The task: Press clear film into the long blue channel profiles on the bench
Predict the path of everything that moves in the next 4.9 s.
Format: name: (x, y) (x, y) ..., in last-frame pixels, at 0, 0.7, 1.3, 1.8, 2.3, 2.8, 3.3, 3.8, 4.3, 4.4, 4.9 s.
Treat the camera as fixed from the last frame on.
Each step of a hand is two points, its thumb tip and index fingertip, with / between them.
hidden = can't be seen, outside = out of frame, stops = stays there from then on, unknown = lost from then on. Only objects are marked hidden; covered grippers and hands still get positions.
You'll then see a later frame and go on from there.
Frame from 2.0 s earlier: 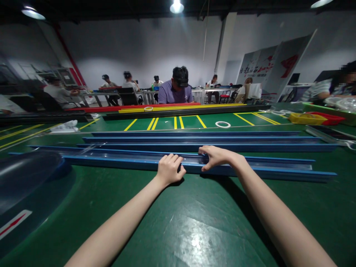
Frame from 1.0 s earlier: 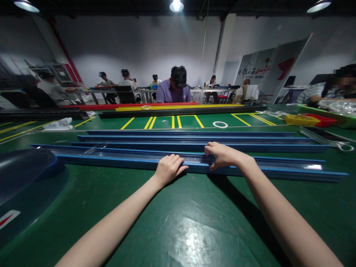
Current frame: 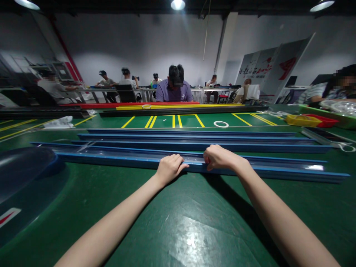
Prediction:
left hand: (189, 165)/(181, 165) (189, 166)/(180, 165) (189, 166)/(183, 164) (189, 166)/(180, 167) (188, 165)/(181, 166) (188, 165)/(181, 166) (188, 166)/(182, 164) (189, 166)/(181, 165) (189, 166)/(181, 165) (189, 166)/(181, 165) (181, 159)/(178, 164)
right hand: (209, 170)/(207, 166) (209, 170)/(208, 166) (203, 156)/(203, 151) (201, 158)/(204, 154) (201, 157)/(205, 154) (201, 158)/(205, 154) (201, 158)/(204, 154) (200, 156)/(203, 154) (201, 156)/(203, 154) (201, 156)/(204, 154) (190, 170)/(189, 152)

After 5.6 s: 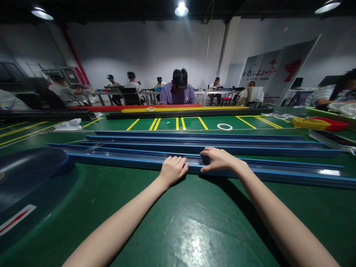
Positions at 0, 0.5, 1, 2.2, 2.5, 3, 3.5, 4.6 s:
left hand: (188, 164)/(185, 161) (189, 164)/(186, 161) (192, 167)/(186, 163) (194, 172)/(191, 165) (194, 171)/(190, 166) (194, 170)/(189, 167) stops
right hand: (202, 171)/(200, 158) (224, 173)/(214, 157) (212, 174)/(207, 157) (219, 173)/(214, 158) (214, 162)/(215, 159) (213, 162)/(215, 158) (214, 163)/(216, 159) (218, 163)/(217, 159)

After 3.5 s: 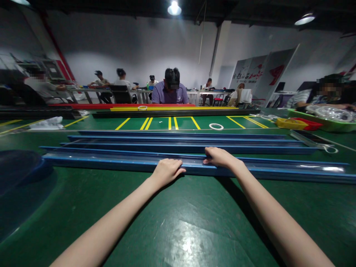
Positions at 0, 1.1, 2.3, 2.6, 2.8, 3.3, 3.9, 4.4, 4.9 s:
right hand: (205, 162)/(207, 158) (210, 162)/(208, 158) (212, 161)/(208, 159) (212, 160)/(208, 159) (204, 158)/(202, 160) (195, 175)/(189, 155) (193, 173)/(192, 166) stops

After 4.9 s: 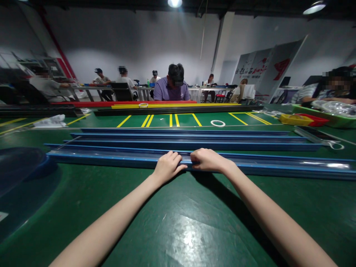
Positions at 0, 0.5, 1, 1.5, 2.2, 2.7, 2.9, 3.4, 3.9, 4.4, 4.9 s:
right hand: (194, 167)/(194, 164) (194, 169)/(197, 165) (210, 169)/(209, 165) (226, 169)/(221, 165) (207, 156)/(208, 151) (206, 158)/(209, 155) stops

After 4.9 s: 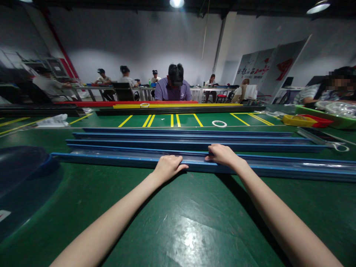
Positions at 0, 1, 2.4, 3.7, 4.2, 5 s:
left hand: (188, 167)/(178, 165) (189, 167)/(179, 164) (188, 166)/(182, 158) (188, 167)/(180, 160) stops

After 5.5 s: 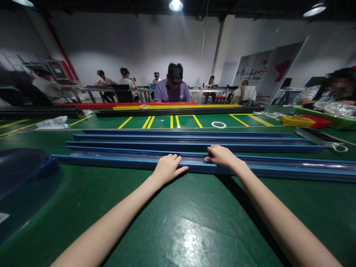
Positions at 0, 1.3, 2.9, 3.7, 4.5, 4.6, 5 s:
right hand: (206, 159)/(210, 157) (205, 159)/(208, 156) (204, 159)/(207, 156) (204, 159)/(207, 155) (197, 159)/(198, 156) (194, 164)/(194, 154) (197, 171)/(192, 154)

